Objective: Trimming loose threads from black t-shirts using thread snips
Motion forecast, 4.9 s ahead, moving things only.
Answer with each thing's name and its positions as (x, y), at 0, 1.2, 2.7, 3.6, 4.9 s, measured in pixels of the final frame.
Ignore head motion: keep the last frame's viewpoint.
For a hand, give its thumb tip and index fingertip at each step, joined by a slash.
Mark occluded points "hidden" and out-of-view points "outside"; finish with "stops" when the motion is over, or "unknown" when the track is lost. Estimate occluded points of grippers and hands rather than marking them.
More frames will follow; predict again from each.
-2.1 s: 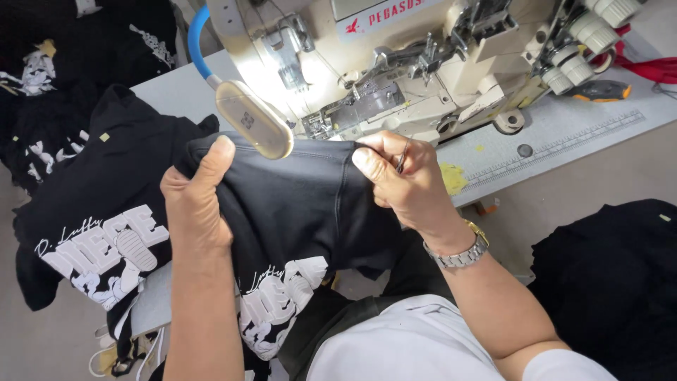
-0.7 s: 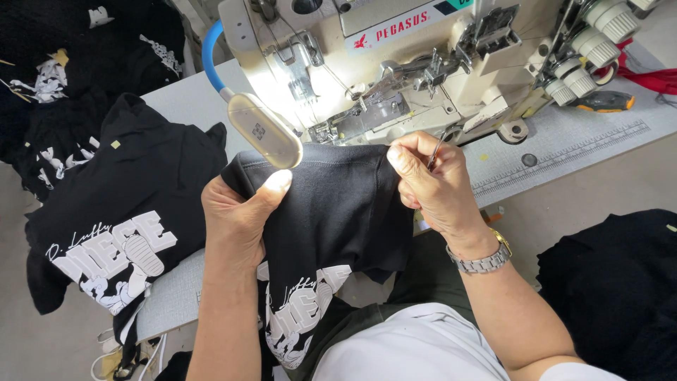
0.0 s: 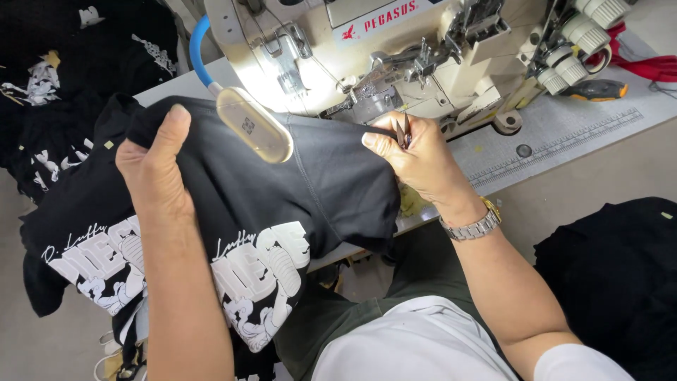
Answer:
black printed t-shirt: (280, 212) (265, 210) (320, 219) (325, 224) (310, 231)
metal thread snips with blue handle: (403, 133) (236, 373) (406, 150) (419, 145) (368, 162)
left hand: (182, 111)/(177, 109) (155, 146)/(145, 139) (266, 151)/(249, 171) (310, 178)/(286, 179) (251, 166)/(257, 193)
right hand: (366, 137)/(389, 150) (248, 330)/(210, 302) (362, 157)/(362, 160) (377, 150)/(376, 153) (327, 180)/(339, 177)

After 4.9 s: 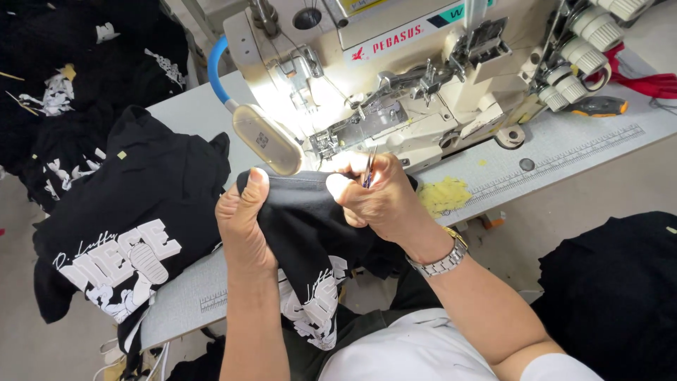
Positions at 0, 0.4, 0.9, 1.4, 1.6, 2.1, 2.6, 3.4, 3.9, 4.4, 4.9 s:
black printed t-shirt: (312, 238) (308, 243) (295, 232) (301, 234) (307, 234) (319, 251) (317, 233) (385, 252) (312, 263) (311, 254) (321, 248)
metal thread snips with blue handle: (369, 171) (365, 170) (384, 176) (404, 171) (420, 171) (361, 181) (391, 172) (393, 182) (394, 189) (357, 181) (372, 175)
small yellow sticker: hidden hidden hidden hidden hidden hidden hidden hidden (277, 237) (313, 228) (310, 190)
left hand: (256, 174)/(261, 201) (250, 172)/(253, 194) (190, 155)/(201, 166) (199, 160)/(210, 167) (224, 168)/(230, 179) (290, 171)/(283, 190) (272, 147)/(276, 162) (269, 298)/(260, 297) (263, 229)/(249, 238) (307, 213)/(294, 200) (288, 207)/(291, 206)
right hand: (329, 188)/(340, 186) (326, 181)/(335, 184) (348, 190)/(357, 191) (371, 183)/(375, 189) (384, 183)/(385, 189) (316, 184)/(323, 168) (352, 182)/(364, 190) (544, 204)/(535, 197) (345, 197)/(353, 213) (315, 212)/(327, 219) (332, 183)/(328, 186)

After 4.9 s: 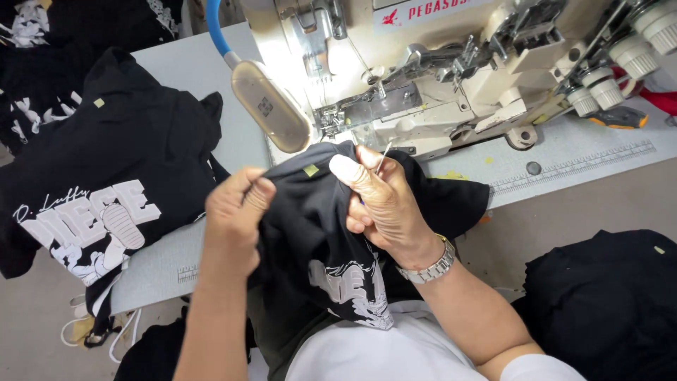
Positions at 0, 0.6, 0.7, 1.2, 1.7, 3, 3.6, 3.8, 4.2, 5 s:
black printed t-shirt: (317, 233) (323, 240) (322, 239) (321, 241) (331, 226) (309, 240) (308, 238) (307, 232) (312, 227) (319, 224)
metal thread snips with blue handle: (381, 161) (354, 208) (347, 208) (359, 188) hidden (382, 176) (373, 169) (386, 174) (396, 157) (381, 158)
small yellow sticker: (311, 169) (321, 163) (322, 162) (340, 162) (359, 161) hidden hidden hidden hidden hidden
left hand: (286, 185)/(288, 184) (287, 165)/(287, 190) (290, 168)/(290, 200) (291, 171)/(286, 203) (287, 155)/(281, 171) (299, 146)/(294, 157) (292, 139)/(286, 158) (290, 145)/(279, 164) (296, 152)/(284, 166) (279, 176)/(248, 166)
right hand: (336, 165)/(331, 168) (330, 173)/(331, 173) (329, 171)/(327, 170) (337, 165)/(344, 175) (351, 163)/(356, 166) (339, 179)/(334, 177) (339, 166)/(342, 178) (351, 157)/(347, 151) (352, 145)/(357, 152) (348, 157)/(342, 153)

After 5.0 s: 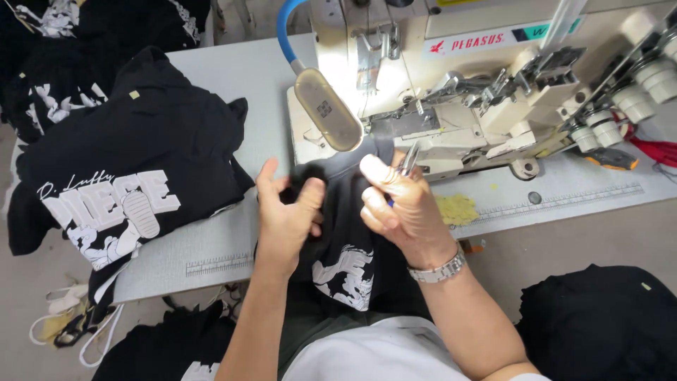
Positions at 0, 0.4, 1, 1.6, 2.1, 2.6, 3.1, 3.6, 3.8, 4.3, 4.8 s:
black printed t-shirt: (338, 228) (340, 221) (339, 216) (349, 228) (350, 231) (350, 229) (355, 229) (346, 228) (347, 227) (353, 230) (352, 224)
metal thread snips with blue handle: (404, 171) (406, 174) (407, 162) (411, 168) (400, 167) (400, 161) (407, 163) (400, 163) (401, 160) (387, 162) (430, 174)
left hand: (308, 178)/(274, 167) (301, 149)/(313, 151) (304, 121)/(298, 136) (301, 129)/(292, 153) (310, 163)/(295, 171) (314, 170)/(288, 163) (326, 171)/(302, 167) (320, 166)/(296, 162) (332, 153)/(309, 156) (332, 154)/(303, 164) (303, 164)/(283, 183)
right hand: (373, 168)/(369, 163) (376, 158)/(391, 180) (379, 137)/(373, 147) (380, 145)/(374, 159) (365, 149)/(366, 163) (367, 144)/(366, 155) (370, 147)/(367, 158) (364, 146)/(361, 162) (367, 145)/(365, 159) (339, 165)/(357, 176) (393, 169)/(410, 187)

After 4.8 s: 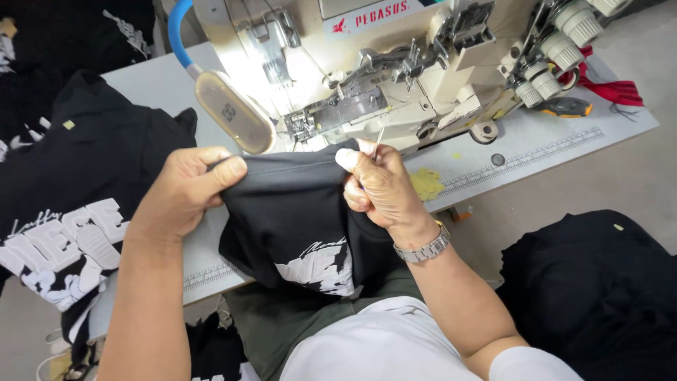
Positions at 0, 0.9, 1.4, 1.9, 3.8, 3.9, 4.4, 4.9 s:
black printed t-shirt: (296, 217) (293, 214) (163, 238) (16, 248) (149, 369) stops
black printed t-shirt: (85, 180) (85, 180) (85, 180) (85, 180) (85, 180) (85, 180) (87, 180) (63, 178)
metal thread snips with blue handle: (376, 151) (377, 158) (329, 251) (78, 90) (246, 293) (289, 241) (312, 234) (311, 237)
left hand: (243, 164)/(226, 187) (227, 139)/(200, 174) outside/(29, 186) outside outside outside (15, 146)/outside outside
right hand: (338, 154)/(357, 169) (343, 148)/(367, 176) (329, 254)/(326, 243) (114, 105)/(89, 72) (231, 309)/(234, 302) (275, 248)/(270, 242) (297, 221)/(284, 222) (296, 220)/(286, 222)

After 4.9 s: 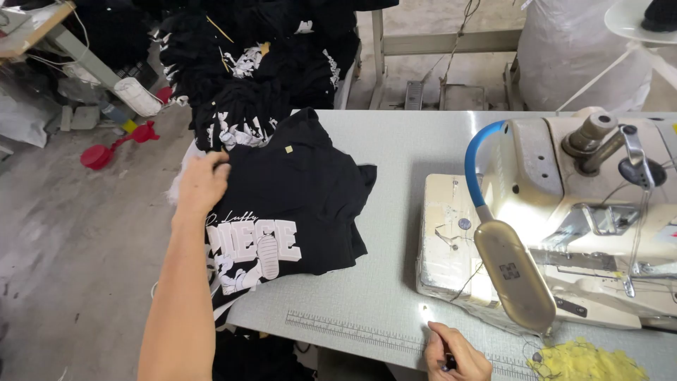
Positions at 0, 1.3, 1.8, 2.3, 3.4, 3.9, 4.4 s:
black printed t-shirt: (280, 206) hidden outside (474, 379) (446, 342) (443, 337) (443, 334)
metal thread snips with blue handle: (449, 360) outside outside outside outside outside outside
small yellow sticker: (289, 149) (68, 293) (421, 322) (471, 295) (479, 308) stops
left hand: (226, 166)/(226, 161) (51, 283)/(51, 295) (440, 347)/(445, 325) (466, 304)/(466, 271) (497, 344)/(472, 287) (490, 342)/(457, 275) (495, 334)/(469, 274)
right hand: (437, 330)/(427, 327) outside/(465, 362) (530, 353)/(521, 343) (528, 364)/(527, 366) (525, 347)/(527, 345) (534, 355)/(528, 357) (538, 352)/(534, 344)

